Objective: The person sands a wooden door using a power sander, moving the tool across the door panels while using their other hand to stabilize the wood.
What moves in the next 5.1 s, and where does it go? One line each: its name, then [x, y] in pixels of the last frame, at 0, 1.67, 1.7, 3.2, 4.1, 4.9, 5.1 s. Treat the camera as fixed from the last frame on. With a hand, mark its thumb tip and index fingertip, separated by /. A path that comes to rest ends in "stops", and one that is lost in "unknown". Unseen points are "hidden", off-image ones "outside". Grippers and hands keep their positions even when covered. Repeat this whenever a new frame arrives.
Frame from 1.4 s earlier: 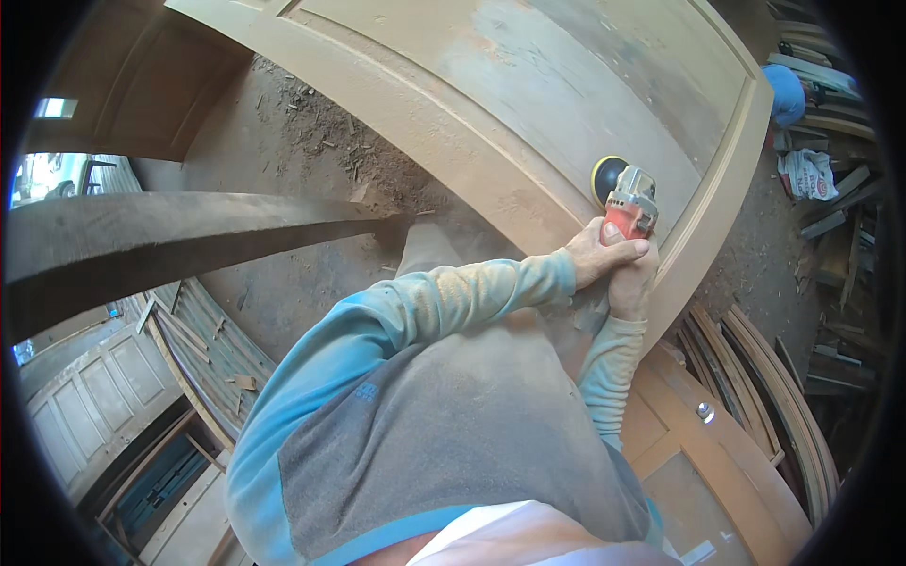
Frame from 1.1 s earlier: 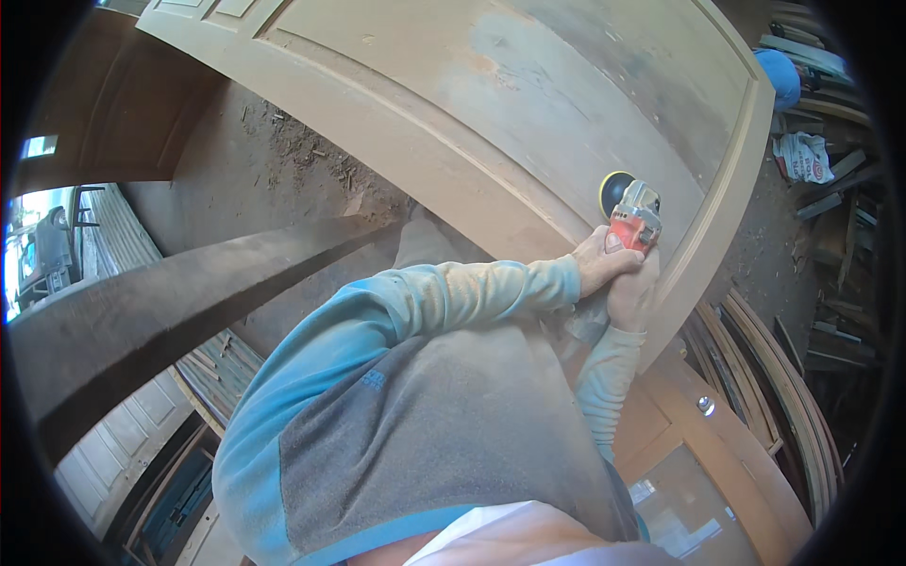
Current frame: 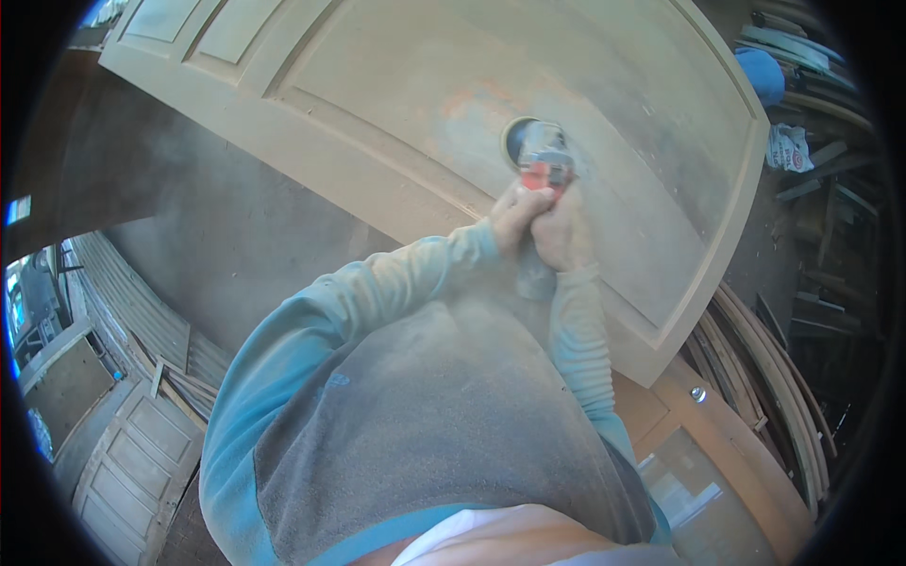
red and grey power sander: [542, 175] outside outside [362, 44] [373, 18] outside outside
left hand: [545, 193]/[560, 179] [394, 3]/[421, 6] outside/[426, 4] [367, 50]/[392, 51] [379, 19]/[411, 25] outside outside
right hand: [527, 192]/[547, 181] [382, 21]/[413, 2] [384, 14]/[417, 1] [361, 53]/[377, 33] [377, 30]/[397, 13] outside outside

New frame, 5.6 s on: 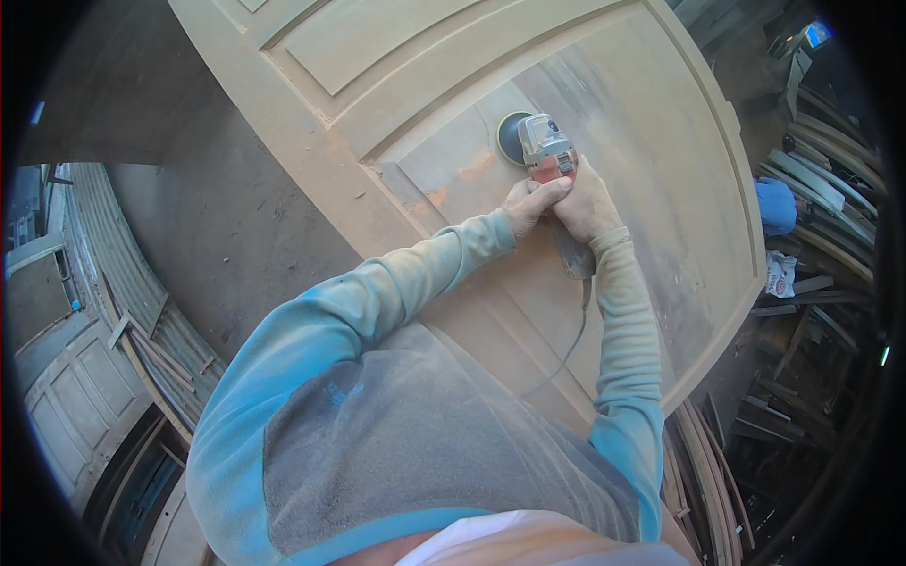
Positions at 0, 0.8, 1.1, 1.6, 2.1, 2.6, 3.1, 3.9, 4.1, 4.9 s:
red and grey power sander: [552, 167] [486, 208] [483, 195] [482, 214] [520, 191] [604, 147] [554, 156] [554, 206] [514, 222] [529, 265]
left hand: [571, 172]/[579, 188] [498, 219]/[516, 217] [489, 222]/[507, 219] [495, 227]/[517, 224] [542, 203]/[559, 196] [610, 163]/[616, 171] [569, 170]/[581, 176] [554, 232]/[570, 227] [528, 234]/[546, 229] [543, 278]/[560, 274]
right hand: [551, 177]/[568, 156] [488, 226]/[507, 202] [483, 227]/[498, 193] [493, 229]/[507, 200] [528, 203]/[542, 174] [587, 166]/[595, 152] [548, 180]/[566, 160] [539, 234]/[555, 210] [524, 233]/[540, 195] [533, 278]/[547, 248]

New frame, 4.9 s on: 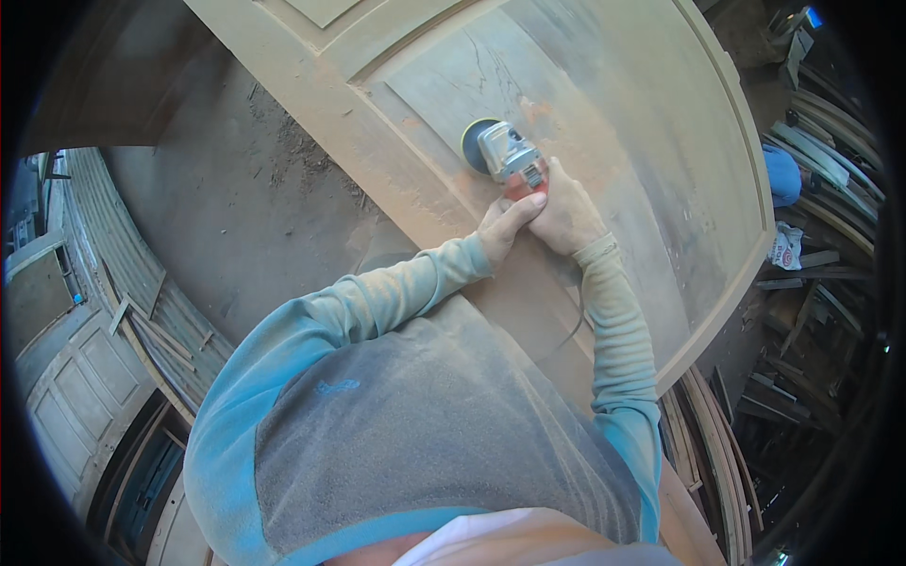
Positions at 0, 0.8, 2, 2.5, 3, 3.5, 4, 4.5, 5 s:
red and grey power sander: [525, 181] [591, 114] [482, 100] [460, 111] [594, 145] [586, 139] [535, 163] [560, 150] [536, 165]
left hand: [541, 188]/[560, 191] [606, 119]/[612, 131] [493, 104]/[519, 117] [470, 113]/[502, 118] [603, 157]/[614, 155] [596, 156]/[601, 153] [557, 181]/[559, 171] [565, 173]/[576, 167] [549, 184]/[557, 167]
right hand: [530, 195]/[544, 166] [587, 118]/[591, 102] [485, 112]/[497, 94] [473, 127]/[491, 110] [593, 157]/[605, 141] [579, 170]/[583, 153] [533, 185]/[540, 157] [543, 182]/[556, 154] [533, 190]/[538, 160]

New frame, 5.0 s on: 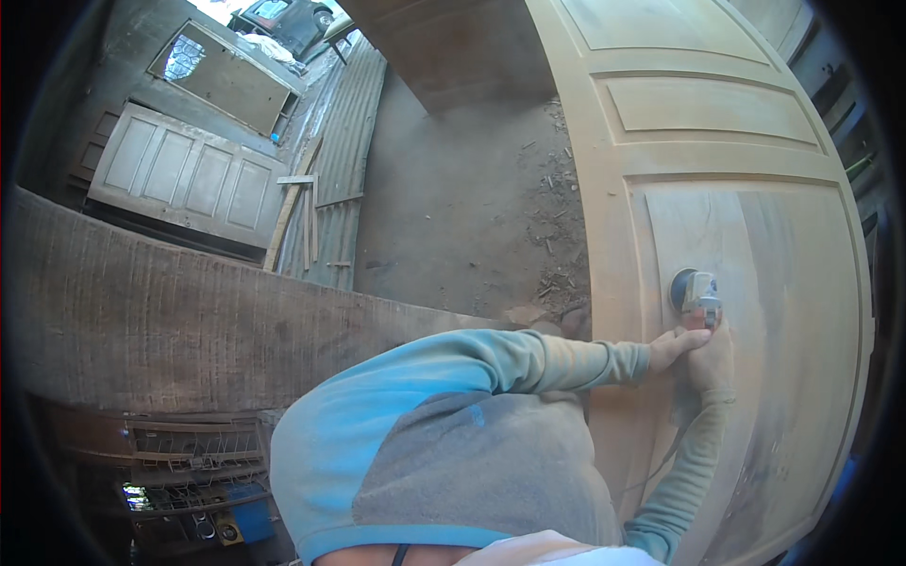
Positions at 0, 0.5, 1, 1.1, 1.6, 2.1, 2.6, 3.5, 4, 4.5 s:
red and grey power sander: [702, 318] [698, 362] [687, 371] [695, 359] [698, 342] [692, 395] [703, 355] [749, 365] [774, 360] [773, 352]
left hand: [704, 335]/[713, 334] [704, 373]/[710, 392] [697, 378]/[706, 388] [691, 377]/[701, 388] [710, 352]/[723, 356] [691, 410]/[702, 413] [701, 372]/[715, 380] [743, 383]/[747, 399] [779, 372]/[774, 393] [773, 366]/[764, 392]
right hand: [689, 335]/[705, 317] [697, 370]/[710, 359] [686, 377]/[706, 363] [683, 375]/[703, 363] [697, 350]/[718, 332] [680, 404]/[702, 390] [688, 365]/[710, 352] [732, 369]/[746, 361] [771, 356]/[782, 347] [757, 358]/[769, 352]

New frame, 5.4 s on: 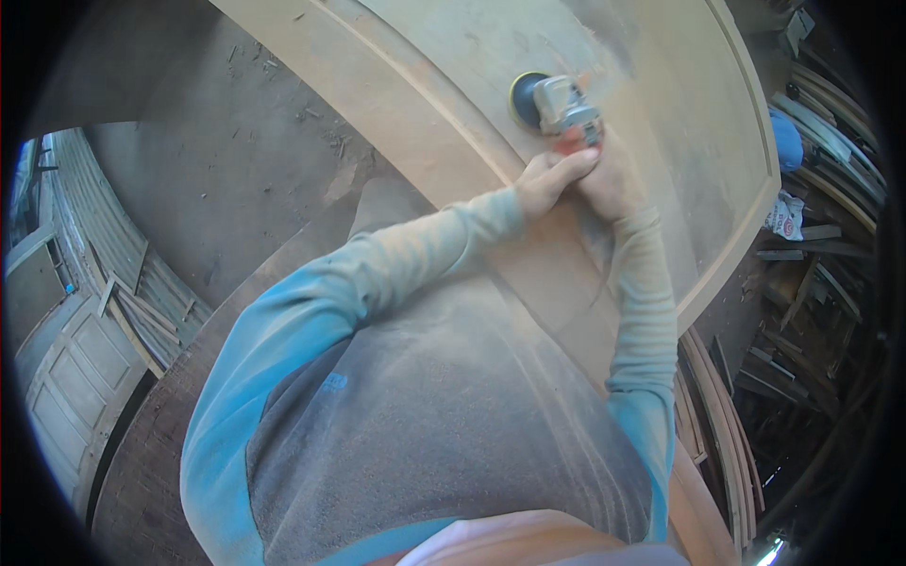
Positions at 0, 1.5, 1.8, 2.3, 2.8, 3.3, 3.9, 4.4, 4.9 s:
red and grey power sander: [576, 137] [583, 272] [525, 192] [615, 291] [519, 56] [629, 169] [619, 131] [569, 33] [648, 147]
left hand: [587, 151]/[602, 162] [585, 299]/[581, 298] [533, 208]/[542, 225] [613, 311]/[601, 312] [523, 62]/[542, 88] [626, 175]/[624, 190] [618, 143]/[620, 163] [569, 37]/[587, 58] [654, 158]/[652, 177]
right hand: [568, 154]/[573, 130] [573, 266]/[585, 261] [513, 193]/[544, 202] [598, 281]/[611, 277] [505, 67]/[538, 80] [609, 160]/[618, 171] [602, 127]/[606, 130] [556, 48]/[565, 49] [633, 152]/[638, 147]

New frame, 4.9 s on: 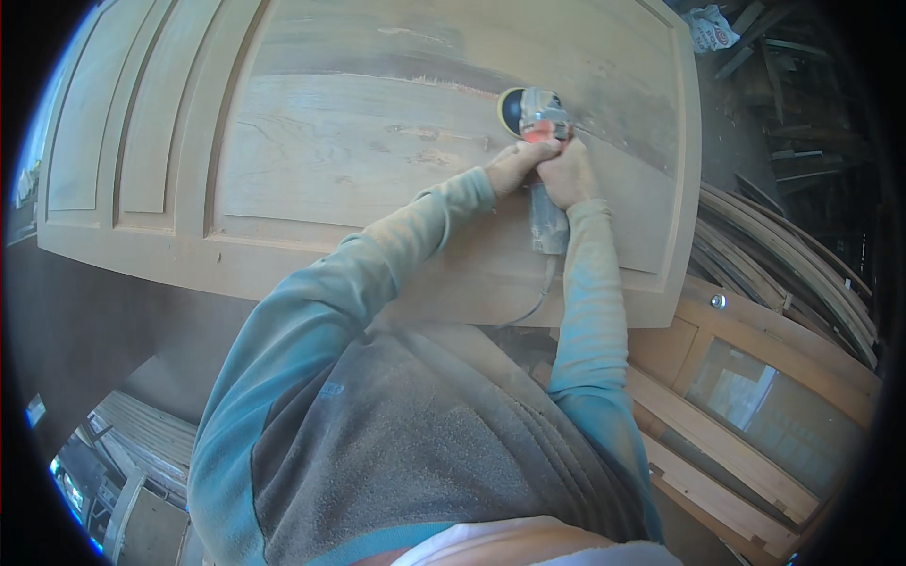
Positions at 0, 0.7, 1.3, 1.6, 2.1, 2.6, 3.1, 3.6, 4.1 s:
red and grey power sander: [544, 133] [359, 135] [567, 211] [416, 187] [584, 240] [647, 270] [454, 152] [367, 100] [628, 152]
left hand: [553, 144]/[567, 153] [367, 150]/[397, 138] [568, 226]/[574, 227] [427, 202]/[457, 200] [581, 252]/[584, 254] [651, 285]/[639, 277] [453, 168]/[477, 168] [366, 108]/[400, 103] [502, 140]/[484, 91]
right hand: [534, 150]/[537, 136] [366, 156]/[397, 149] [540, 219]/[546, 213] [423, 207]/[441, 202] [564, 249]/[569, 243] [633, 270]/[631, 262] [441, 174]/[455, 165] [375, 121]/[393, 113] [611, 142]/[613, 151]

